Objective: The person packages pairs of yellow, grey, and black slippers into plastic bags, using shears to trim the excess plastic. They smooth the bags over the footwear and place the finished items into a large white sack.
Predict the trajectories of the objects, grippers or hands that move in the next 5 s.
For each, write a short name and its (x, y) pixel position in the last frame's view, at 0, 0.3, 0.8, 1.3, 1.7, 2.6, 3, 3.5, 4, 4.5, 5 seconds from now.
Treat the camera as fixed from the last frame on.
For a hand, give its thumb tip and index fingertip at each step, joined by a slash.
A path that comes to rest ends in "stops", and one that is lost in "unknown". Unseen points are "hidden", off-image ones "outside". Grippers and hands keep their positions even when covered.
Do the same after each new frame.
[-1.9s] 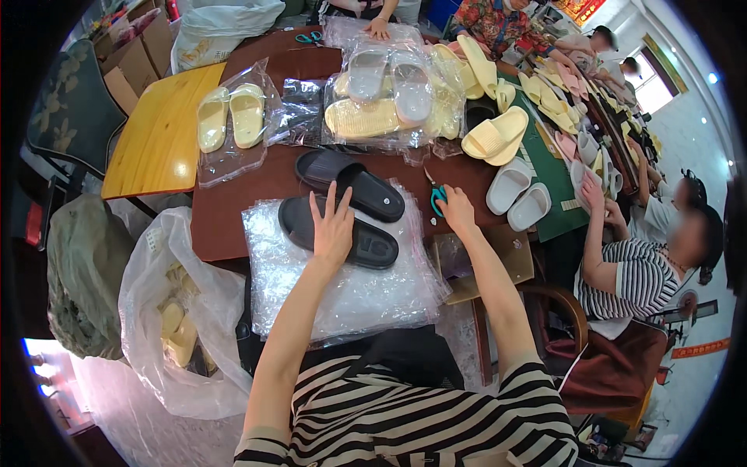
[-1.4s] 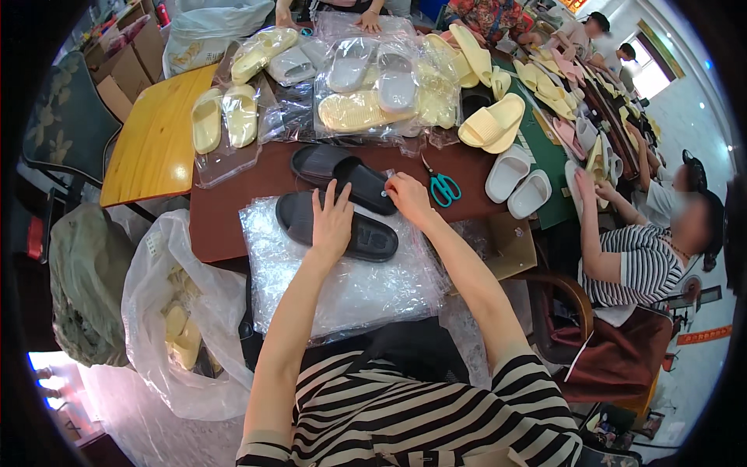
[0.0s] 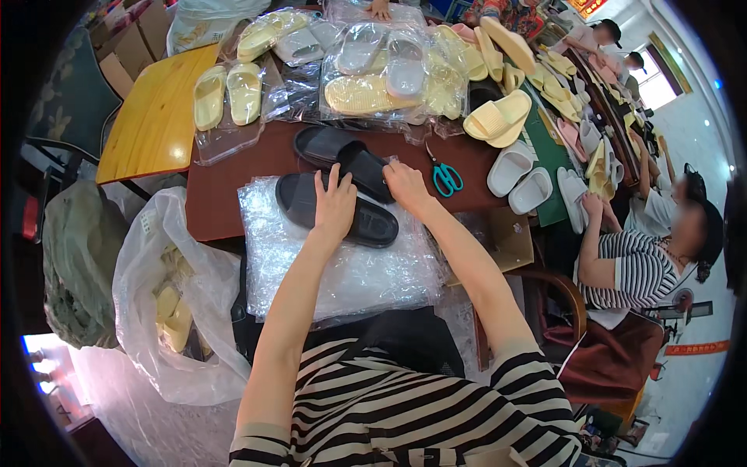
black slipper: (347, 161) (347, 159) (349, 161) (359, 160) (359, 160) (359, 160) (337, 157) (384, 188) (412, 262) (419, 275) (485, 217)
black slipper: (338, 212) (338, 212) (338, 212) (338, 212) (338, 212) (346, 209) (328, 211) (323, 202) (334, 202) (340, 220) (496, 186)
left hand: (346, 201)/(348, 190) (345, 199)/(349, 189) (344, 201)/(349, 190) (345, 199)/(347, 190) (357, 200)/(357, 195) (362, 205)/(368, 191) (283, 205)/(276, 190) (285, 190)/(280, 179) (295, 171)/(296, 162) (308, 160)/(325, 159) (304, 228)/(309, 216)
right hand: (389, 179)/(389, 174) (391, 181)/(388, 174) (389, 184)/(390, 179) (443, 191)/(443, 191) (437, 199)/(440, 198) (495, 250)/(495, 245) (358, 154)/(353, 157) (417, 200)/(407, 182) (413, 264)/(430, 259) (402, 263)/(428, 256) (512, 199)/(515, 214)

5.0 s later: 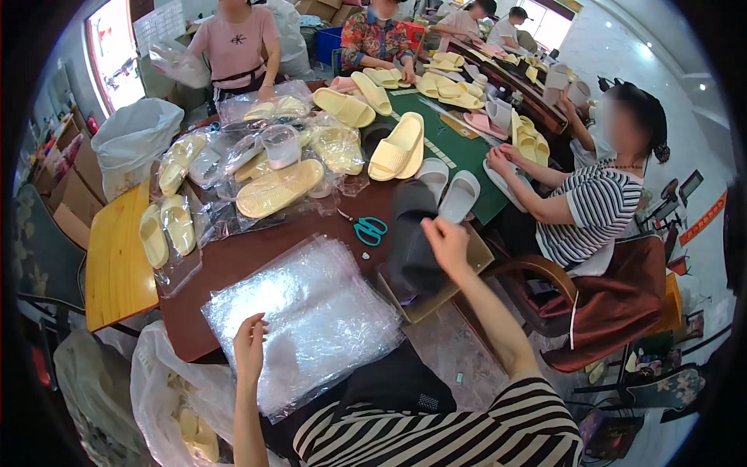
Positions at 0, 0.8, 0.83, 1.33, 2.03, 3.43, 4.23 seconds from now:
black slipper: (416, 248) (412, 182) stops
black slipper: (413, 216) (428, 177) stops
stack of clear plastic bags: (303, 323) (288, 328) (288, 327) (286, 328) (297, 326) (290, 336) (303, 335)
left hand: (260, 325)/(261, 314) (279, 362)/(249, 346) (280, 363)/(249, 347) (225, 329)/(205, 324) (234, 335)/(212, 317) (261, 359)/(235, 343) (238, 430)/(247, 431)
right hand: (423, 223)/(435, 234) (320, 319)/(298, 303) (320, 320)/(298, 303) (290, 274)/(275, 258) (280, 277)/(279, 263) (267, 290)/(248, 282) (271, 301)/(254, 296)

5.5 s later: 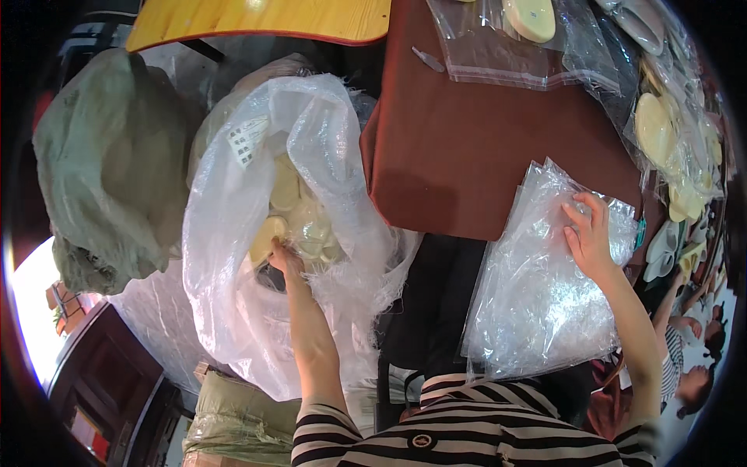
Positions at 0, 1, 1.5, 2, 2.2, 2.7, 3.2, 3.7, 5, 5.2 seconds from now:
bunch of bagged yellow and black slippers: (278, 237) hidden (648, 147) (606, 128) stops
bagged pair of yellow slippers: hidden hidden hidden hidden hidden (311, 229) (320, 246) (338, 240) (321, 408) outside
grey slipper: hidden hidden hidden hidden hidden hidden hidden hidden (299, 163) (698, 106)
left hand: (275, 234)/(276, 238) outside/(585, 430) (656, 269)/(650, 212) (370, 231)/(372, 222) (338, 216)/(326, 218) (313, 229)/(269, 215) (332, 218)/(303, 205) (337, 214)/(313, 216) (208, 430)/(209, 434) unknown
right hand: (570, 228)/(567, 205) (552, 218)/(556, 203) (553, 213)/(555, 188) (570, 214)/(571, 194) (575, 223)/(578, 202) (576, 240)/(578, 219) (573, 239)/(569, 223) (574, 246)/(571, 226) (554, 223)/(557, 200) (565, 228)/(564, 208)

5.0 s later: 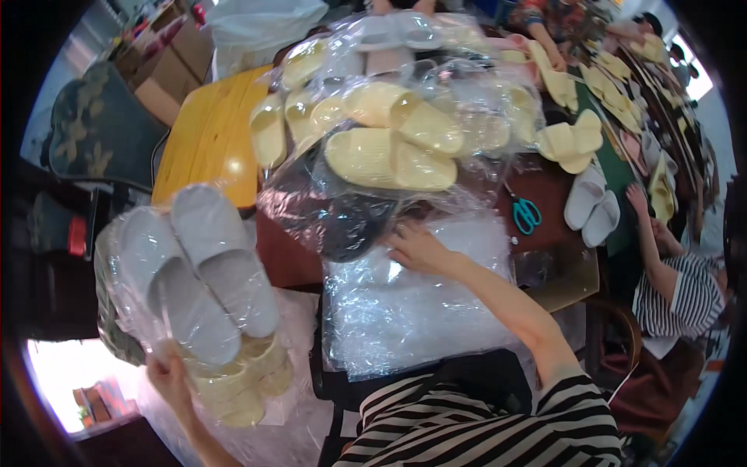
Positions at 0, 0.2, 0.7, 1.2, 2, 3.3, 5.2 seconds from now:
bagged pair of yellow slippers: (237, 379) (212, 356) (348, 94) (380, 127) (394, 139) stops
grey slipper: (224, 259) (236, 179) (632, 156) (597, 181) (504, 204) (427, 256) (411, 253)
grey slipper: (175, 286) (145, 204) (467, 77) (482, 123) (482, 123) (482, 123) (421, 312)
clear plastic bag: (196, 274) (182, 192) (469, 105) (478, 149) (475, 222) (424, 279) (412, 274)
left hand: (172, 351)/(172, 354) (113, 309)/(111, 301) (404, 16)/outside (446, 67)/(473, 46) (504, 205)/(534, 184) (356, 313)/(340, 292) (353, 280)/(356, 275)
right hand: (393, 256)/(383, 240) (398, 254)/(387, 241) (612, 268)/(613, 270) (640, 399)/(675, 351) (491, 233)/(472, 223) (508, 308)/(505, 282) (477, 255)/(472, 240)

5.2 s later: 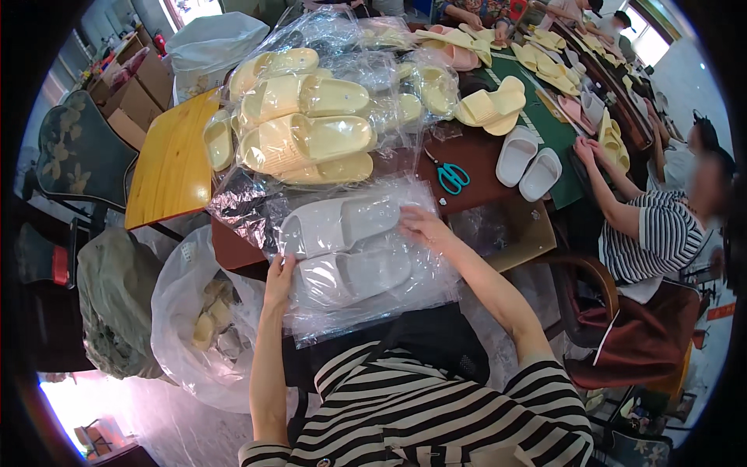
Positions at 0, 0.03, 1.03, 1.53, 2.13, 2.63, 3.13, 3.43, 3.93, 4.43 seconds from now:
teal-handled shears: (449, 175) (449, 175) (449, 175) (449, 175) (449, 175) (449, 175) (444, 173) (452, 178) (423, 242) (407, 241)
grey slipper: (341, 224) (339, 224) (337, 229) (392, 216) (462, 127) (359, 222) stops
grey slipper: (353, 273) (351, 274) (351, 276) (406, 267) (447, 238) (373, 279) (384, 272) stops
left hand: (291, 255)/(296, 252) (292, 255)/(296, 252) (283, 258)/(290, 258) (272, 262)/(282, 262) (276, 262)/(272, 257) (309, 271)/(297, 247) (354, 264)/(321, 234) (353, 263)/(327, 230) (346, 265)/(325, 232) (334, 265)/(324, 229)
right hand: (406, 219)/(402, 209) (403, 219)/(401, 207) (391, 249)/(385, 222) (452, 240)/(449, 226) (517, 213)/(519, 202) (425, 250)/(418, 238) (451, 181)/(452, 162) (460, 186)/(458, 166) (428, 258)/(423, 232) (416, 250)/(410, 230)

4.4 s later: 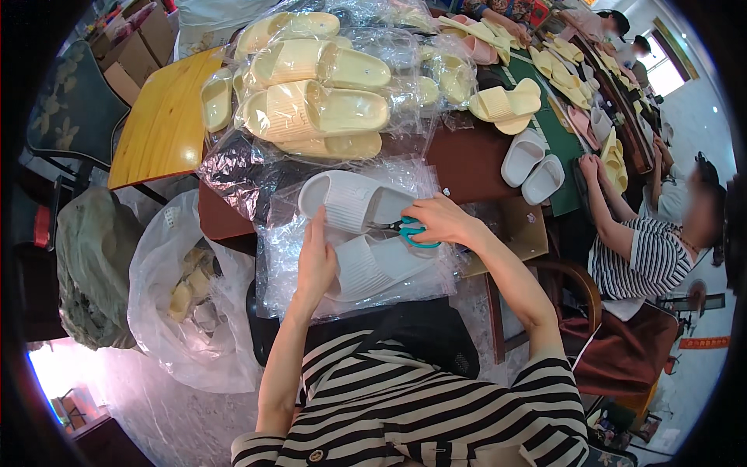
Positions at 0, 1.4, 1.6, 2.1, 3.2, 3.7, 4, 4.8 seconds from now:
teal-handled shears: (407, 229) (453, 166) stops
left hand: (327, 246)/(321, 207) (348, 230)/(359, 198) (346, 231)/(355, 199) (344, 229)/(356, 200) (344, 230)/(356, 200) (343, 232)/(355, 200) (398, 260)/(412, 245) (312, 224)/(308, 205)
right hand: (414, 239)/(410, 217) (410, 210)/(411, 207) (412, 208)/(412, 205) (414, 210)/(413, 206) (450, 187)/(450, 189) (449, 189)/(454, 185) (414, 249)/(395, 220) (470, 214)/(466, 212)

